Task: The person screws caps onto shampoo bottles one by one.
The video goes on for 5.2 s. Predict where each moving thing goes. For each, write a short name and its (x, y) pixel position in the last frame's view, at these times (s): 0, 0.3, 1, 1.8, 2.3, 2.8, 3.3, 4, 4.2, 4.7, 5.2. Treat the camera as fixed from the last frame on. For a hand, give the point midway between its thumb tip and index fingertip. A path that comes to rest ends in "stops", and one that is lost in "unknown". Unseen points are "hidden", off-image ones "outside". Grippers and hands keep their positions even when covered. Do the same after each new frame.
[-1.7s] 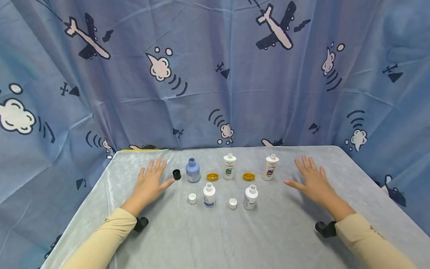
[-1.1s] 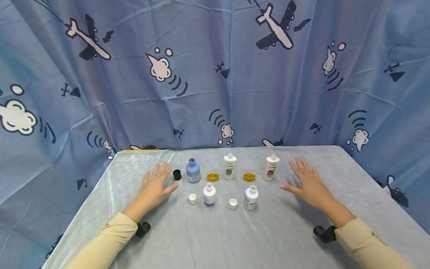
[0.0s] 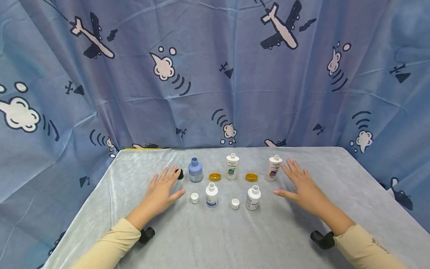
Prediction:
right hand: (284, 176) (282, 177) (270, 182) (253, 184) (240, 189) (228, 192) (222, 192) (218, 193) stops

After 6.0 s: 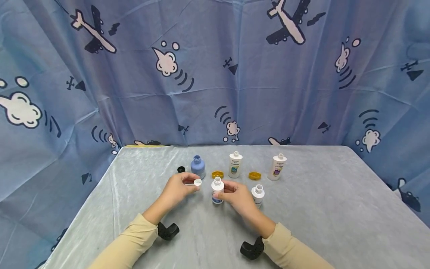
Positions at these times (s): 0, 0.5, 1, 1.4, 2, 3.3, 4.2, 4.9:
small white screw cap: (198, 183) (202, 175) (203, 176) (204, 176) (204, 175) (208, 182) stops
left hand: (208, 184) (212, 177) (212, 176) (212, 175) (213, 175) (217, 180) stops

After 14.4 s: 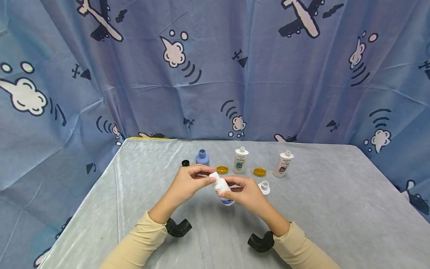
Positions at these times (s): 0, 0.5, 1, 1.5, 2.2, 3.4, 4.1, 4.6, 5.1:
white bottle with blue label: (223, 190) (218, 189) (214, 189) stops
left hand: (223, 175) (224, 175) (222, 176) (220, 175) (219, 176) (220, 174) (241, 177) (254, 188) (255, 194)
right hand: (226, 186) (224, 185) (222, 185) (223, 184) (226, 182) (236, 172) (258, 171) (274, 177) (274, 183)

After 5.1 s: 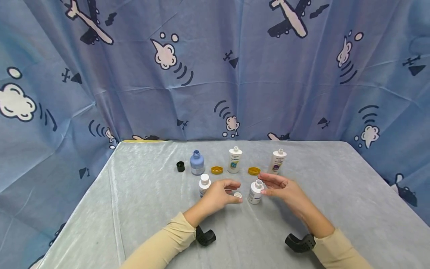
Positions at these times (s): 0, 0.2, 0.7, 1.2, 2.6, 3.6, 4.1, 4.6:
white bottle with printed label: (255, 192) (255, 192) (255, 192) (255, 192) (260, 178) (261, 183) (260, 187) (258, 189)
small white screw cap: (238, 197) (238, 197) (238, 197) (238, 197) (240, 172) stops
left hand: (249, 192) (249, 195) (248, 197) (247, 198) (249, 173) stops
right hand: (267, 181) (265, 184) (262, 188) (261, 187) (263, 175) (263, 180) (261, 183) (258, 185)

